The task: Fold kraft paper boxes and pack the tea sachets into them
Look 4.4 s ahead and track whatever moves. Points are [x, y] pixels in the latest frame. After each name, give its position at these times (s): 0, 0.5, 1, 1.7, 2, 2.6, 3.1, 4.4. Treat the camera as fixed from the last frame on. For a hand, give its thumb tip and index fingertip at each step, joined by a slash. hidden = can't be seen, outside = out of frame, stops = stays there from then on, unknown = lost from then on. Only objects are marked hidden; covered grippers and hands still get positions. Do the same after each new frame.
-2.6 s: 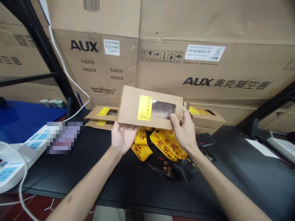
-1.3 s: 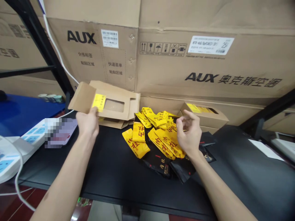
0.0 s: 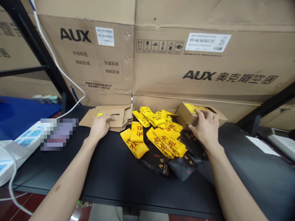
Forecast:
kraft window box with yellow label: [108, 115] [104, 108] stops
kraft window box with yellow label: [201, 115] [189, 104] [161, 119] [147, 124] [145, 125] [142, 121] [147, 124] [155, 127]
bunch of yellow tea sachets: hidden [193, 99] [159, 116] [147, 124] [145, 125] [143, 122] [149, 126] [155, 131]
left hand: [107, 122]/[114, 118] [119, 113]/[117, 104] [141, 122]/[137, 114] [129, 121]/[130, 113] [131, 120]/[129, 112] [129, 117]/[124, 113] [134, 123]/[121, 114] [139, 128]/[130, 114]
right hand: [188, 123]/[194, 110] [179, 121]/[183, 104] [150, 139]/[140, 131] [172, 122]/[170, 119] [169, 125]/[170, 119] [177, 121]/[175, 113] [163, 126]/[165, 118] [166, 126]/[165, 122]

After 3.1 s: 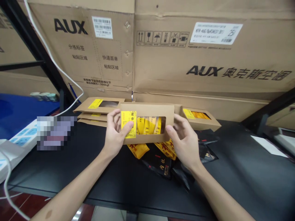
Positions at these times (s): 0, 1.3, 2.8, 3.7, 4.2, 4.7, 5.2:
kraft window box with yellow label: [147, 123] [156, 126] [162, 127] [185, 86] [186, 89] [214, 56] [172, 65]
bunch of yellow tea sachets: [149, 125] [155, 131] [162, 132] hidden [191, 138] [175, 133] [175, 133]
left hand: [133, 121]/[120, 112] [138, 127]/[129, 113] [126, 126]/[127, 104] [161, 86]/[167, 87] unknown
right hand: [164, 125]/[166, 116] [167, 126]/[166, 121] [177, 124]/[177, 121] [199, 70]/[197, 69] [189, 75]/[195, 76] [216, 36]/[236, 36] [198, 45]/[190, 46]

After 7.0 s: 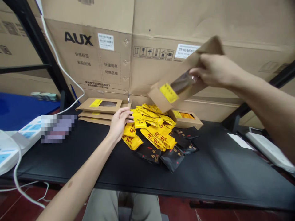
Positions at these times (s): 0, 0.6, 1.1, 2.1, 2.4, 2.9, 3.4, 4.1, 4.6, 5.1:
kraft window box with yellow label: [183, 81] [186, 76] [143, 96] [98, 103] [104, 106] [105, 115] [106, 102] stops
kraft window box with yellow label: [186, 118] [186, 118] [186, 118] [186, 118] [186, 116] [191, 111] [184, 97] [146, 109] [143, 111] [142, 110]
bunch of yellow-orange tea sachets: [187, 115] [187, 115] hidden hidden [187, 115] [195, 111] [199, 101] [149, 114] [146, 121] [146, 121]
left hand: [131, 111]/[129, 109] [127, 111]/[127, 109] [134, 110]/[136, 108] [101, 101]/[93, 97] [101, 106]/[91, 96] [114, 118]/[116, 117] [119, 110]/[120, 101] [136, 117]/[132, 110] [132, 118]/[131, 110] [135, 117]/[131, 109]
right hand: [188, 73]/[196, 74] [189, 62]/[200, 68] [157, 94]/[159, 89] [182, 120]/[183, 114] [181, 124]/[182, 116] [186, 118]/[188, 113] [186, 114]/[192, 103] [150, 135]/[149, 124] [165, 124]/[164, 119] [169, 123]/[172, 115]

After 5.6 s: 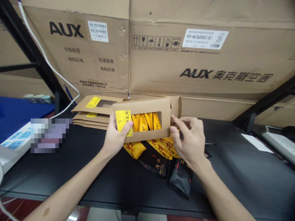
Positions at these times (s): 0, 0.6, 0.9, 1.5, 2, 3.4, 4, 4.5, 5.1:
kraft window box with yellow label: [144, 121] [154, 123] [161, 123] [159, 125] [158, 118] [172, 65] [179, 60] [188, 57] [200, 54]
bunch of yellow-orange tea sachets: [146, 122] [154, 127] [162, 129] [161, 132] [163, 122] [166, 112] [167, 117] stops
left hand: [133, 119]/[124, 112] [135, 122]/[126, 112] [140, 128]/[135, 114] [139, 133]/[134, 118] [129, 118]/[123, 98] [182, 136]/[168, 116] [185, 134]/[177, 129] [164, 131]/[154, 115] [166, 119]/[152, 101]
right hand: [171, 126]/[170, 117] [165, 126]/[171, 127] [175, 124]/[180, 124] [174, 127]/[180, 126] [177, 117]/[184, 119] [174, 48]/[175, 39] [188, 40]/[187, 28] unknown

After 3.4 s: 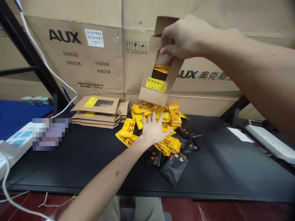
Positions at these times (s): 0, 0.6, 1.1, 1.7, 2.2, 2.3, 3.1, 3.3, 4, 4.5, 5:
kraft window box with yellow label: [161, 68] [166, 63] [173, 61] [182, 58] [198, 61] [198, 63] [183, 76] [170, 83] [120, 98] [94, 105] [100, 107]
bunch of yellow-orange tea sachets: [159, 109] [158, 114] [157, 113] [159, 113] [160, 115] [157, 114] [160, 116] [157, 112] stops
black tea sachet: [174, 168] [174, 168] [174, 168] [174, 168] [174, 168] [174, 168] [184, 171] [179, 166] stops
left hand: [173, 130]/[161, 113] [175, 127]/[169, 124] [158, 126]/[149, 113] [159, 115]/[146, 100] [161, 116]/[159, 105] [169, 129]/[164, 114] [199, 159]/[191, 136] [169, 118]/[164, 111] [111, 103]/[107, 97] [93, 103]/[66, 97] [103, 108]/[97, 103]
right hand: [161, 53]/[163, 45] [171, 47]/[170, 37] unknown

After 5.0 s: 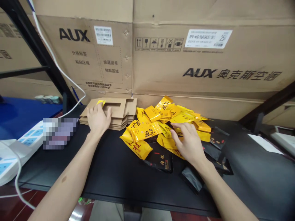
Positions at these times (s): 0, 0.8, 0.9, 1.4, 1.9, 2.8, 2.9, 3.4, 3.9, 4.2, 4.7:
kraft window box with yellow label: [107, 107] [107, 101] stops
yellow tea sachet with dark lettering: [147, 132] [147, 132] [147, 132] [147, 132] [147, 132] [147, 132] [147, 132] [149, 129] [149, 129] [155, 130] [157, 133]
left hand: [110, 108]/[104, 103] [145, 138]/[146, 129] [145, 138]/[146, 129] [145, 138]/[147, 130] [145, 138]/[146, 129] [143, 138]/[144, 119] [143, 138]/[146, 123] [143, 138]/[145, 124] [143, 137]/[147, 125] [148, 139]/[152, 125] [149, 142]/[155, 128]
right hand: [171, 130]/[170, 125] [166, 134]/[167, 131] [166, 135]/[167, 131] [166, 135]/[166, 131] [166, 135]/[166, 131] [167, 134]/[165, 129] [167, 134]/[165, 130] [167, 134]/[165, 130] [167, 133]/[166, 130] [167, 135]/[168, 121] [168, 133]/[169, 122]

